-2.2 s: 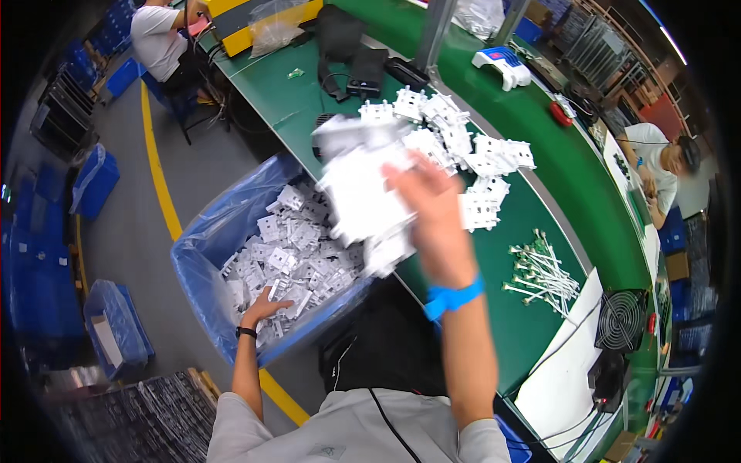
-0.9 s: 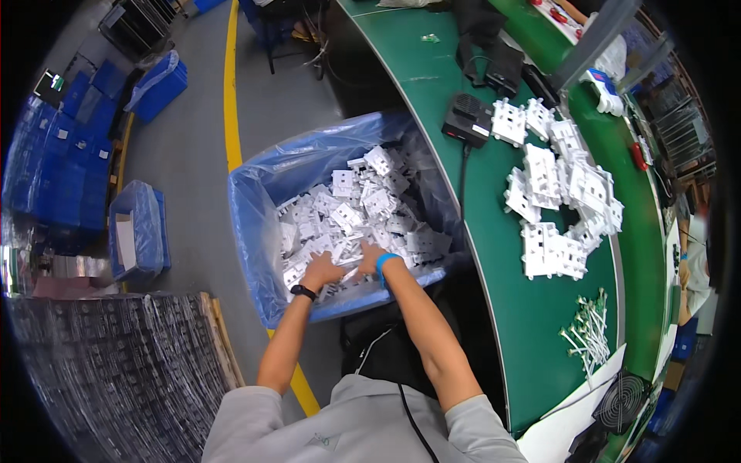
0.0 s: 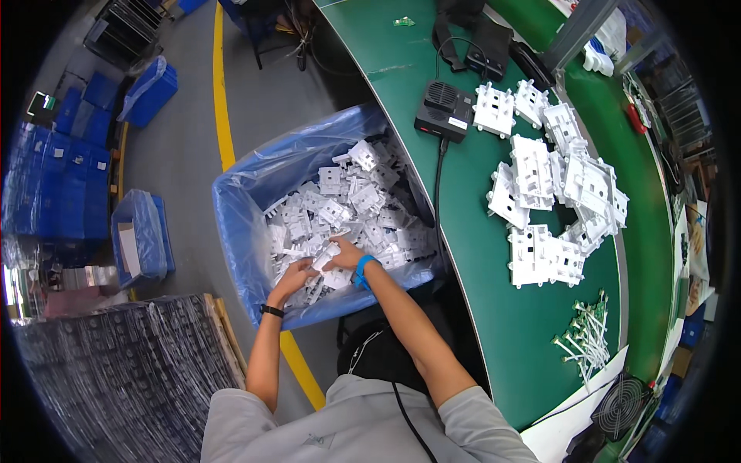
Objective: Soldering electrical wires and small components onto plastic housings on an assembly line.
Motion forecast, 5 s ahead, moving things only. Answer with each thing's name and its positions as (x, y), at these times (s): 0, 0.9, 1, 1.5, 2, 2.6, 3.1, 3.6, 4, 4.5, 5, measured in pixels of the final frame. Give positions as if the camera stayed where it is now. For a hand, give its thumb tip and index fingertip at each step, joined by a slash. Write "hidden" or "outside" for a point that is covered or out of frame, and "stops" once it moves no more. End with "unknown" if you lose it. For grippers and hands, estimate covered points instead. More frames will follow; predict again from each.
bunch of white plastic housings: (328, 264) (551, 252) (570, 249) (559, 252) (559, 252) (559, 252) (559, 252) (559, 252) (559, 252) hidden hidden
white plastic housing: hidden (616, 197) (616, 197) (616, 197) (616, 197) (622, 190) (651, 259) (576, 331) (581, 355) (584, 406) (572, 400)
white wire with small green circuit board: hidden hidden hidden hidden hidden hidden hidden (564, 353) (577, 395) (583, 420) outside
left hand: (317, 273)/(316, 266) (506, 230)/(526, 191) (549, 220)/(567, 189) (526, 230)/(547, 186) (515, 346)/(550, 304) (560, 340)/(597, 312) (571, 341)/(616, 314) (563, 339)/(566, 311) (577, 354)/(578, 330) (575, 402)/(585, 380) (570, 396)/(574, 376)
right hand: (320, 266)/(329, 240) (561, 243)/(585, 212) (581, 227)/(600, 208) (597, 237)/(619, 226) (604, 207)/(612, 187) (611, 204)/(623, 182) (639, 252)/(649, 243) (566, 357)/(572, 349) (604, 383)/(609, 382) (580, 420)/(595, 415) (490, 458)/(504, 456)

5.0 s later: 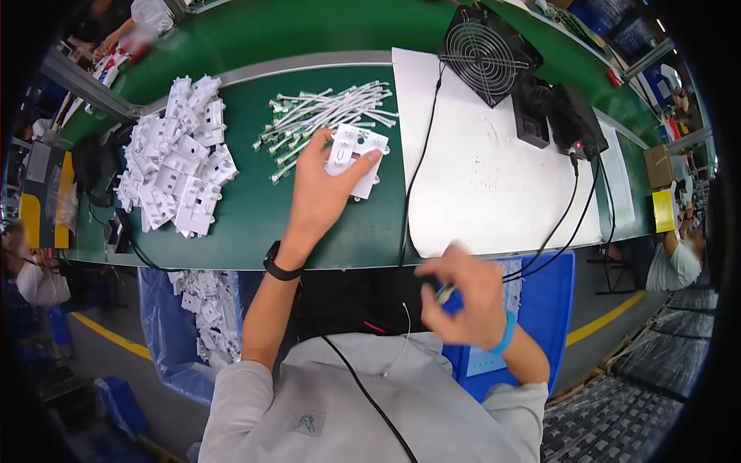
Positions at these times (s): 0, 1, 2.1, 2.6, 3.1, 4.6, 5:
white plastic housing: (357, 159) (314, 152) (396, 156) (417, 121) (468, 154) (465, 145) (461, 143)
white wire with small green circuit board: (445, 294) (428, 85) (418, 149) (426, 119) (473, 154) (473, 149) (467, 148)
black soldering iron: (563, 120) (563, 120) (563, 120) (563, 120) (566, 116) (536, 157) (541, 166)
left hand: (377, 154)/(356, 145) (318, 162)/(301, 137) (410, 162)/(391, 149) (418, 126)/(396, 123) (466, 157)/(454, 133) (450, 174)/(471, 152) (437, 163)/(461, 150)
right hand: (431, 289)/(423, 274) (422, 86)/(419, 65) (413, 160)/(417, 127) (412, 171)/(416, 161) (545, 102)/(556, 106) (533, 149)/(535, 158) (541, 159)/(545, 167)

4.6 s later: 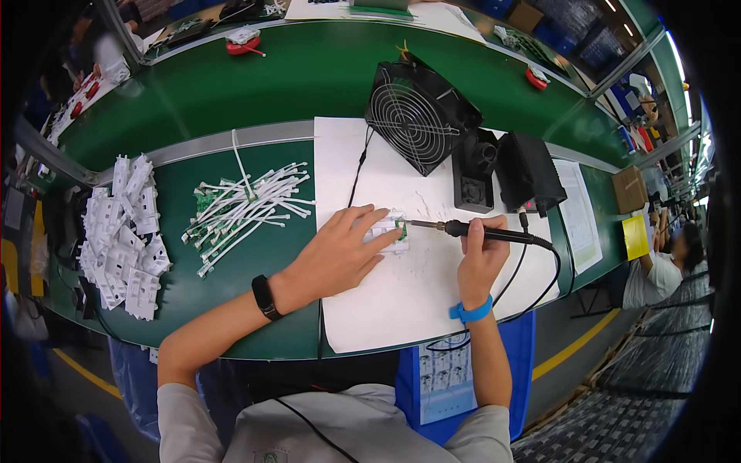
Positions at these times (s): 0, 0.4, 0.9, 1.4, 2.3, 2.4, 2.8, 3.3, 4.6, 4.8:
white plastic housing: (386, 231) (386, 229) (388, 225) (392, 226) (411, 219) (409, 218) (403, 218) (409, 217) (405, 213) (399, 212)
white wire with small green circuit board: (401, 228) (402, 227) (406, 225) (409, 226) (422, 206) (420, 204) (412, 206) (418, 206) (411, 202) (404, 200)
black soldering iron: (472, 230) (479, 242) (470, 244) (481, 248) (470, 241) (468, 239) (465, 236) (485, 241) (542, 200) (511, 160)
left hand: (376, 257)/(397, 233) (360, 247)/(386, 231) (353, 244)/(383, 226) (356, 248)/(379, 218) (404, 257)/(411, 227) stops
right hand: (470, 220)/(474, 228) (479, 231)/(483, 239) (454, 234)/(462, 241) (465, 236)/(473, 242) (465, 231)/(474, 243) (464, 230)/(473, 241) (469, 223)/(474, 238) (496, 228)/(500, 244) (550, 191)/(548, 202) (509, 152)/(515, 162)

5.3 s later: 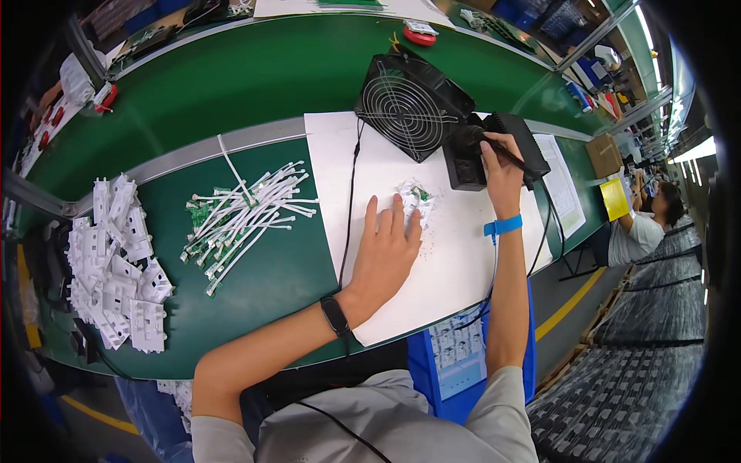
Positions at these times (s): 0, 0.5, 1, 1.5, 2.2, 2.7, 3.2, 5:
white plastic housing: (413, 204) (416, 202) (410, 200) (223, 91) (108, 132) stops
white wire with small green circuit board: (420, 193) (414, 202) (419, 197) (206, 88) (85, 171) stops
white wire with small green circuit board: hidden hidden hidden hidden (312, 184) (380, 207) (307, 257) (352, 206)
white plastic housing: hidden hidden hidden hidden (141, 335) (141, 335) (142, 324) (323, 211)
left hand: (413, 239)/(413, 210) (414, 239)/(412, 208) (404, 236)/(405, 209) (228, 115)/(210, 85) (291, 206)/(294, 202) (136, 297)/(98, 272) (152, 320)/(135, 319) (340, 216)/(319, 188)
right hand: (481, 140)/(483, 136) (477, 139)/(486, 132) (464, 182)/(471, 190) (463, 180)/(466, 191) (343, 235)/(340, 200) (381, 219)/(359, 200) (306, 269)/(303, 260) (368, 232)/(359, 216)

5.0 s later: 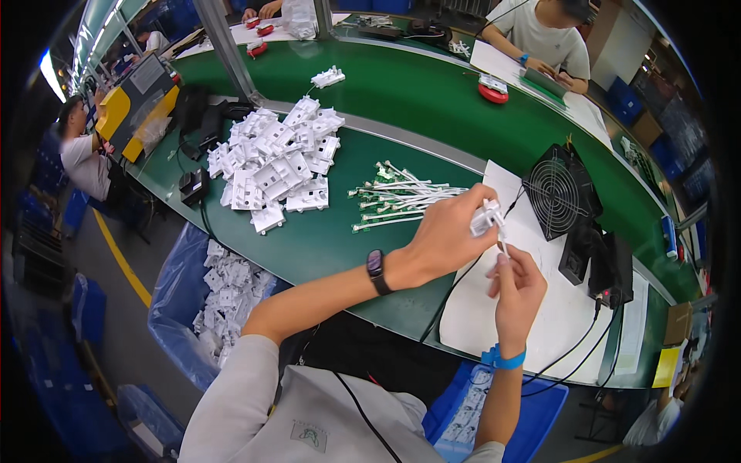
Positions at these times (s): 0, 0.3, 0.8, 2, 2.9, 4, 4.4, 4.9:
black soldering iron: (602, 255) (602, 255) (601, 258) (610, 294) hidden (578, 295) hidden hidden
white wire with small green circuit board: (499, 231) (532, 233) (521, 243) hidden hidden hidden hidden hidden
white plastic housing: (486, 219) (523, 225) (513, 242) (526, 222) hidden (514, 244) hidden hidden
left hand: (490, 233)/(487, 206) (527, 232)/(526, 213) (517, 241)/(517, 223) (526, 251)/(529, 233) (534, 252)/(531, 247) (502, 264)/(517, 251) (530, 265)/(533, 250) (539, 258)/(539, 247)
right hand: (499, 256)/(497, 244) (513, 266)/(516, 254) (595, 245)/(602, 248) (610, 280)/(611, 279) (618, 283)/(626, 288) (580, 295)/(581, 298) (611, 272)/(607, 286) (614, 271)/(612, 283)

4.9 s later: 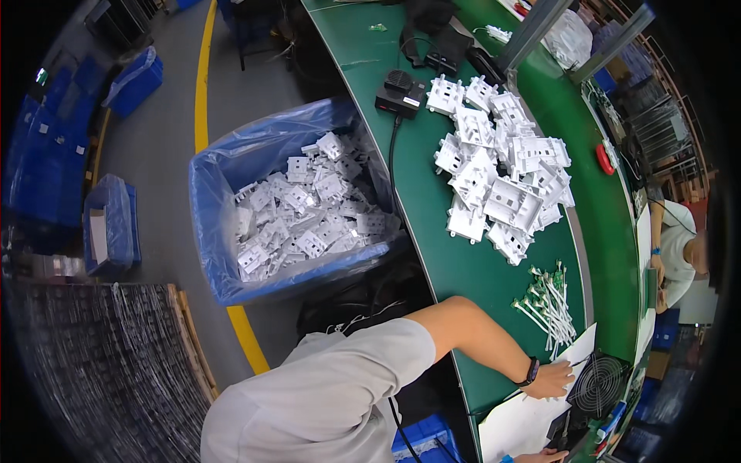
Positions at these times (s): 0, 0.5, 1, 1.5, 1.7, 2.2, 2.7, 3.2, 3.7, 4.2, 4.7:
black soldering iron: hidden hidden (552, 459) (543, 446) (545, 445) (547, 431) (547, 429) (547, 431) (548, 428) (543, 435) (547, 429)
right hand: (571, 451)/(562, 455) (573, 448)/(565, 453) (562, 451)/(551, 450) (550, 445)/(546, 447) (550, 445)/(547, 447) (553, 430)/(549, 433) (555, 428)/(547, 429) (556, 430)/(546, 432) (556, 428)/(547, 431) (552, 435)/(544, 438) (555, 429)/(547, 432)

